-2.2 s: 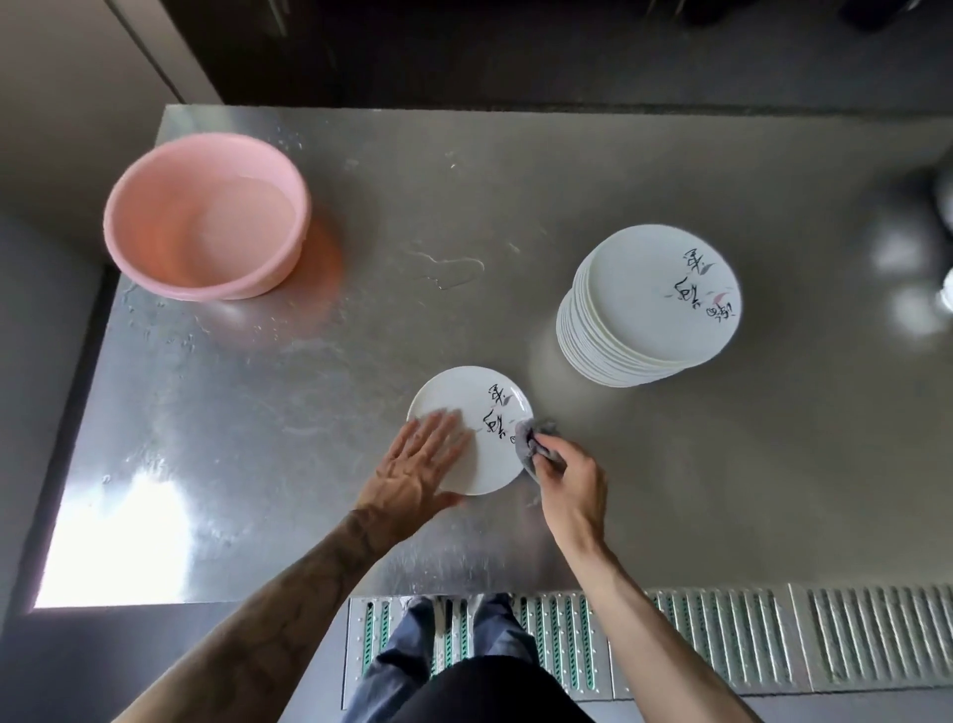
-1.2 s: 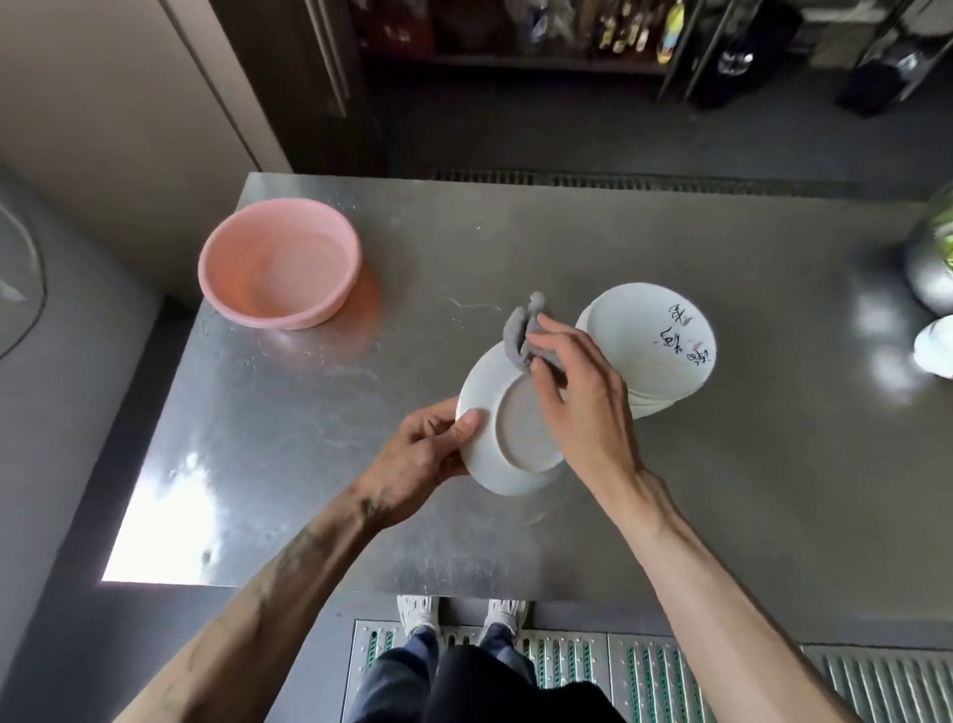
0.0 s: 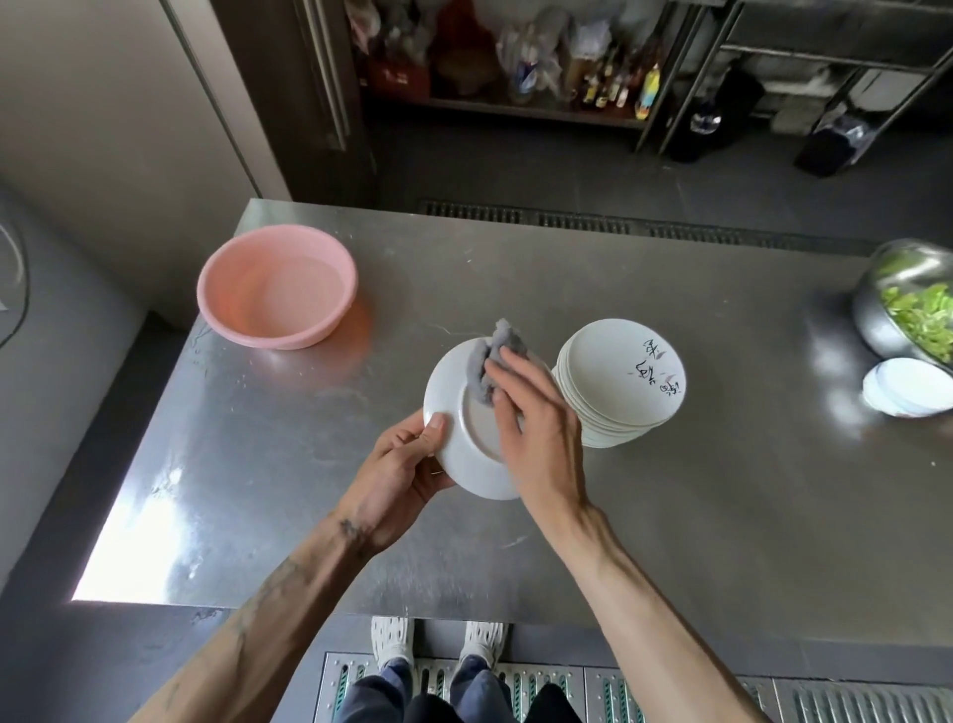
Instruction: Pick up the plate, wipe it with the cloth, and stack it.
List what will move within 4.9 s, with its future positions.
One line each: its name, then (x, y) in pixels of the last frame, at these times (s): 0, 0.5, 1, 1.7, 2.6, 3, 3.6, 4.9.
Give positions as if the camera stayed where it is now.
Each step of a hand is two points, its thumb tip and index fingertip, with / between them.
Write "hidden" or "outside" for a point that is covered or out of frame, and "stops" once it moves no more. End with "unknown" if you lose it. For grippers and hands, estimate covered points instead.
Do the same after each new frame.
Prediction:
white plate with black calligraphy: (485, 419) (485, 419) (472, 389) (466, 400) (456, 397) (489, 400) (576, 368) (631, 365)
gray cloth: (494, 362) (473, 376) (445, 392) (527, 372) (526, 381) (545, 424) (635, 373) (708, 384)
left hand: (447, 412)/(477, 408) (440, 407)/(471, 405) (424, 395)/(455, 384) (408, 400)/(438, 389) (405, 403)/(436, 389) (451, 411)/(480, 403) (546, 401)/(562, 396) (596, 409)/(582, 350)
right hand: (510, 393)/(493, 360) (495, 402)/(475, 376) (466, 427)/(445, 397) (545, 396)/(535, 367) (537, 401)/(523, 373) (546, 443)/(538, 415) (628, 336)/(630, 367) (681, 390)/(692, 375)

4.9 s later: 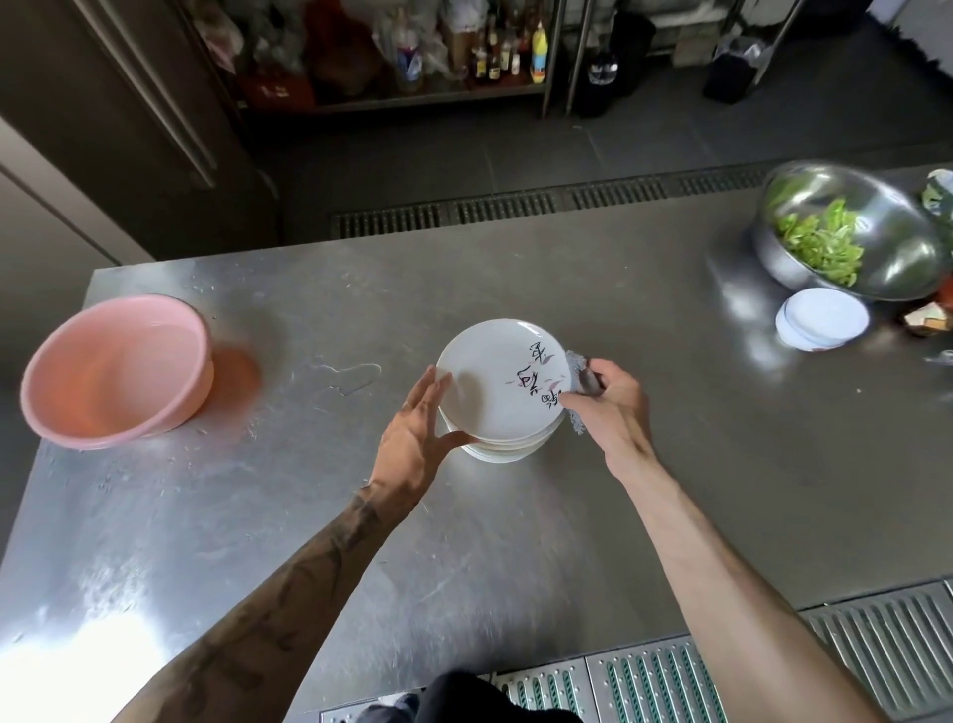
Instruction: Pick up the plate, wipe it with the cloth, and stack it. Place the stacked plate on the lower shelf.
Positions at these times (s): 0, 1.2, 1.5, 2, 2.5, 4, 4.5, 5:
white plate with black calligraphy: (503, 379) (506, 385) (506, 385) (506, 385) (503, 385) (519, 387) (534, 381) (604, 406)
gray cloth: (581, 385) (616, 433) (628, 441) stops
stack of white plates: (503, 392) (503, 392) (503, 392) (503, 392) (503, 391) (517, 390) (533, 385) (598, 407)
left hand: (473, 437)/(447, 374) (482, 445)/(433, 388) (482, 431)/(437, 374) (465, 384)/(407, 339) (489, 382)/(450, 375) (499, 380)/(462, 366) (518, 372)/(481, 361) (583, 395)/(532, 359)
right hand: (558, 396)/(567, 376) (614, 445)/(617, 428) (600, 367)/(605, 327) (550, 352)/(565, 306) (521, 375)/(536, 369) (530, 376)/(546, 361) (546, 373)/(562, 357) (620, 397)/(643, 385)

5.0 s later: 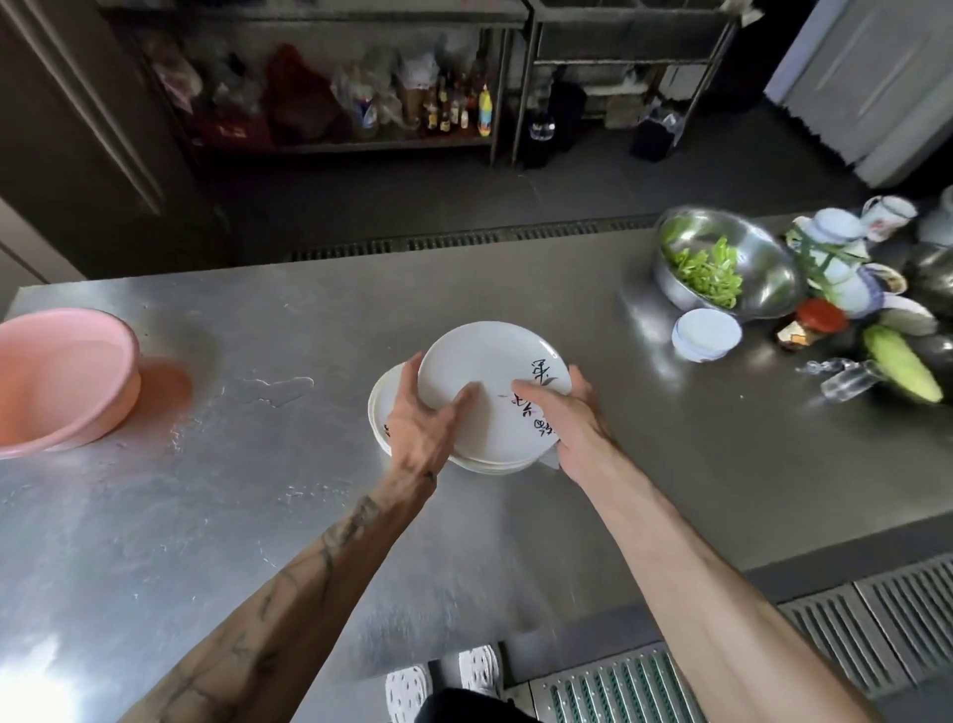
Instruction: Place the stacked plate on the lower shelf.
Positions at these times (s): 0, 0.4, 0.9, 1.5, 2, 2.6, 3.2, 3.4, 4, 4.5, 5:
white plate with black calligraphy: (494, 392) (593, 492) (771, 685) outside (617, 673) (534, 579) (518, 544) (518, 537) (522, 533) hidden hidden
stack of white plates: (494, 397) (592, 496) (764, 685) outside (614, 674) (533, 581) (517, 546) (517, 539) (521, 535) hidden hidden
left hand: (477, 383)/(437, 355) (571, 481)/(526, 436) (755, 684)/(669, 618) outside/(623, 680) (606, 668)/(572, 635) (524, 575)/(508, 562) (513, 544)/(495, 530) (512, 536)/(495, 523) (511, 547)/(492, 528) (576, 634)/(554, 592) (660, 600)/(622, 538)
right hand: (512, 387)/(534, 378) (608, 482)/(627, 466) (770, 655)/(780, 614) outside/(723, 693) (628, 664)/(634, 636) (543, 575)/(554, 565) (525, 538)/(534, 525) (524, 531)/(533, 516) (531, 543)/(539, 522) (593, 634)/(597, 587) (709, 598)/(695, 526)

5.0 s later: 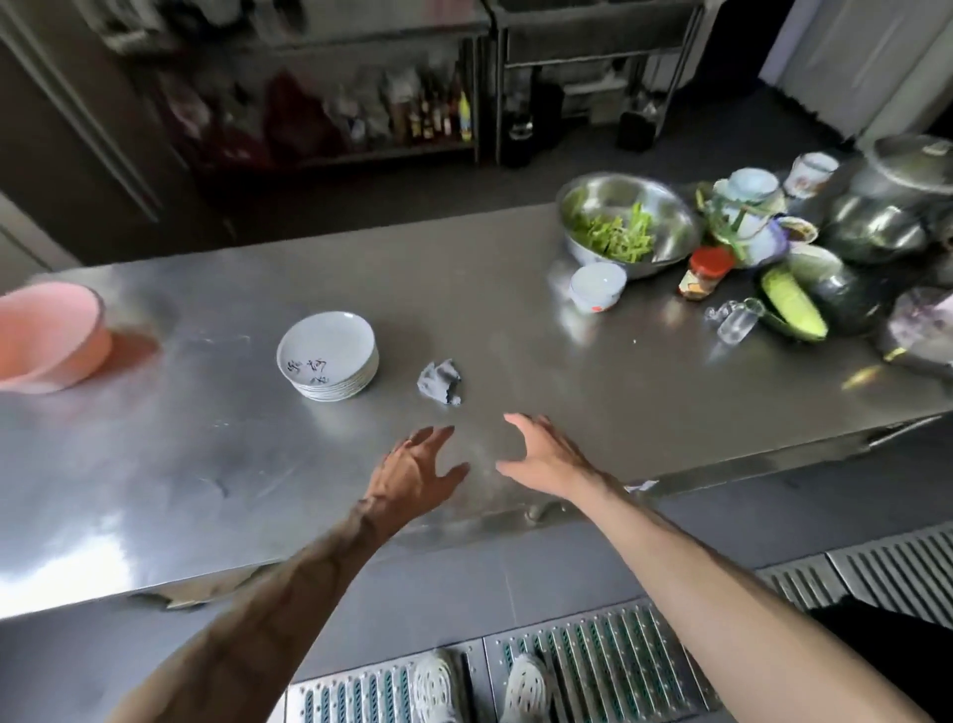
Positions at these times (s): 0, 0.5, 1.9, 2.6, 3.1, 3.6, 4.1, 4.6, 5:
stack of white plates: (329, 355) (329, 355) (326, 347) (323, 347) (322, 353) (326, 324) (345, 324) (442, 422) (514, 541)
left hand: (464, 470)/(447, 427) (345, 321)/(324, 273) (310, 347)/(298, 323) (307, 343)/(294, 323) (306, 350)/(296, 327) (309, 318)/(303, 289) (322, 317)/(315, 277) (425, 420)/(401, 368) (500, 545)/(475, 486)
right hand: (501, 464)/(509, 415) (393, 316)/(402, 260) (334, 346)/(340, 314) (332, 340)/(337, 312) (330, 347)/(339, 320) (336, 316)/(350, 284) (362, 316)/(375, 273) (458, 412)/(463, 357) (532, 535)/(535, 477)

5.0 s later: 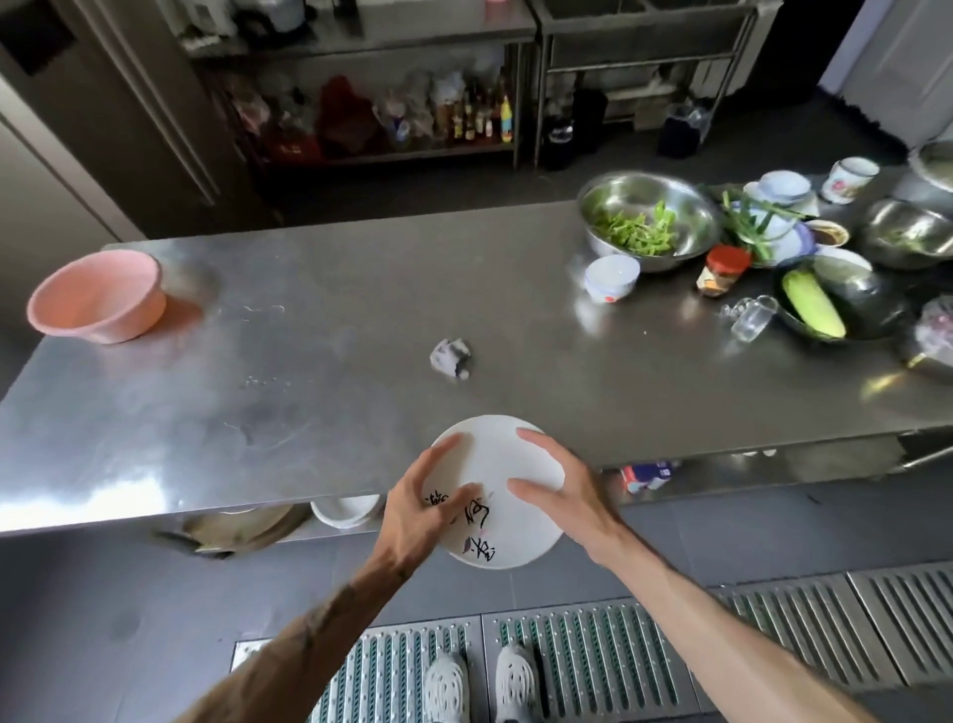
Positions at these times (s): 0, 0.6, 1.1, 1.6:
stack of white plates: (493, 490) (484, 567) (477, 506) (471, 465)
left hand: (478, 488)/(462, 437) (476, 565)/(464, 529) (469, 504)/(462, 482) (464, 462)/(458, 443)
right hand: (509, 486)/(518, 436) (496, 565)/(501, 528) (482, 501)/(485, 479) (476, 461)/(480, 440)

